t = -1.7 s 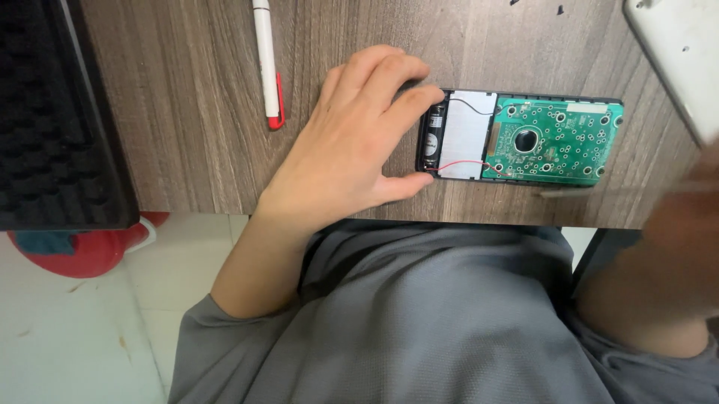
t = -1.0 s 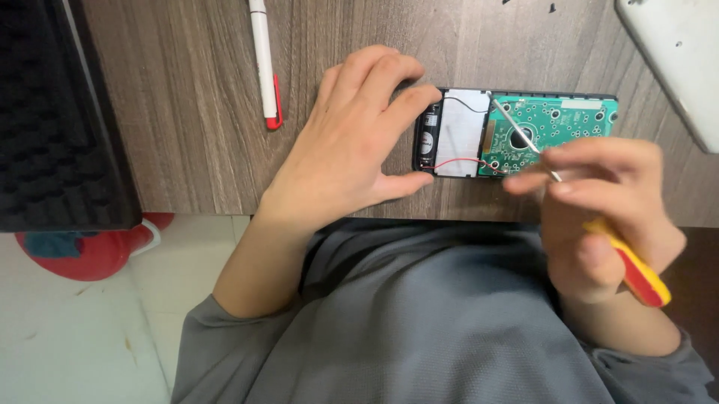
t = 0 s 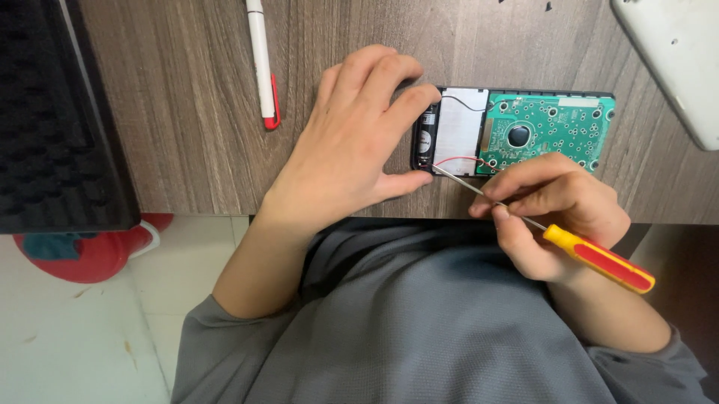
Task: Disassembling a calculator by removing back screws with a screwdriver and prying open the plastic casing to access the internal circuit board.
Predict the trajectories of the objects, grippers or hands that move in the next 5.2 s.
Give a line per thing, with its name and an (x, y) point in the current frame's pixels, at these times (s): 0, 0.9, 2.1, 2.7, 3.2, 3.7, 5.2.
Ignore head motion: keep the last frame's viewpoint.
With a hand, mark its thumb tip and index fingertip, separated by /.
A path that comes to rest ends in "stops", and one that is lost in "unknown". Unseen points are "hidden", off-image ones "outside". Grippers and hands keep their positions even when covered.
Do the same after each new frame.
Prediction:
screwdriver with yellow and red handle: (547, 231) (524, 252) (488, 267) (528, 247) (534, 239) (493, 268) (500, 266)
open calculator with green circuit board: (512, 134) (513, 132) (514, 132) (516, 136) (517, 134) (517, 135) (528, 136)
black cylindrical battery: (426, 135) (426, 135) (426, 135) (426, 135) (426, 135) (426, 135) (437, 122)
left hand: (427, 177)/(429, 98) (429, 185)/(434, 104) (434, 184)/(433, 104) (435, 187)/(433, 109) (433, 187)/(434, 109) (436, 184)/(433, 110) (437, 153)/(442, 130)
right hand: (496, 203)/(521, 217) (476, 216)/(504, 235) (455, 235)/(474, 249) (479, 215)/(508, 232) (484, 206)/(507, 219) (459, 230)/(491, 251) (467, 225)/(488, 231)

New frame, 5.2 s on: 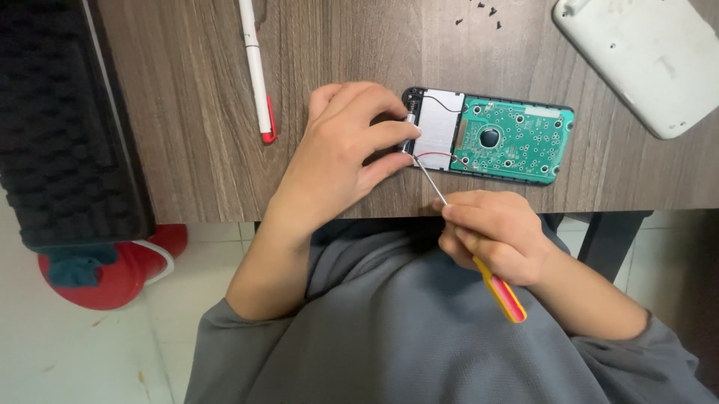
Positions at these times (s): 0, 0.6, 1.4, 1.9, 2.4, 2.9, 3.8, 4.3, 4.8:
screwdriver with yellow and red handle: (476, 257) (653, 252) (579, 163) (581, 158) (592, 161) stops
black cylindrical battery: (409, 130) (382, 115) (356, 84) (376, 67) stops
left hand: (413, 158)/(413, 136) (373, 118)/(381, 122) (356, 109)/(366, 96) (438, 178)/(453, 101) (442, 176)/(466, 100) (451, 176)/(491, 99) (451, 156)/(498, 95) (447, 170)/(490, 90) (417, 168)/(459, 84)
right hand: (445, 222)/(462, 224) (666, 213)/(667, 212) (513, 192)/(558, 107) (526, 186)/(549, 108) (535, 183)/(562, 111) (534, 183)/(570, 114) (537, 182)/(576, 123) stops

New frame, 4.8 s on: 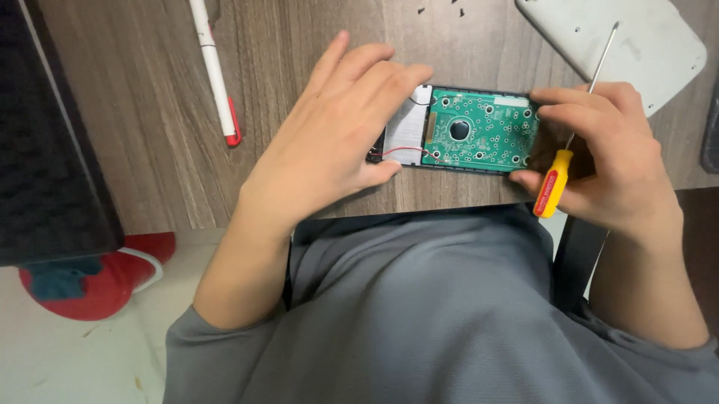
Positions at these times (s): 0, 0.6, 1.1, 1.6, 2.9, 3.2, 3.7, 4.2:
screwdriver with yellow and red handle: (565, 149) (565, 150) (566, 149) (566, 148) (565, 149) (566, 148) (556, 142) (525, 146)
open calculator with green circuit board: (454, 128) (454, 129) (454, 129) (454, 127) (453, 127) (455, 127) (457, 128) (469, 144)
left hand: (393, 166)/(426, 79) (398, 157)/(422, 94) (397, 162)/(421, 88) (382, 160)/(421, 92) (389, 166)/(430, 89) (391, 162)/(428, 89) (395, 167)/(430, 94) (425, 184)/(428, 70)
right hand: (511, 174)/(547, 113) (511, 175)/(547, 113) (511, 176)/(548, 113) (510, 175)/(547, 112) (510, 174)/(547, 111) (509, 174)/(547, 109) (495, 189)/(528, 102) (473, 201)/(489, 95)

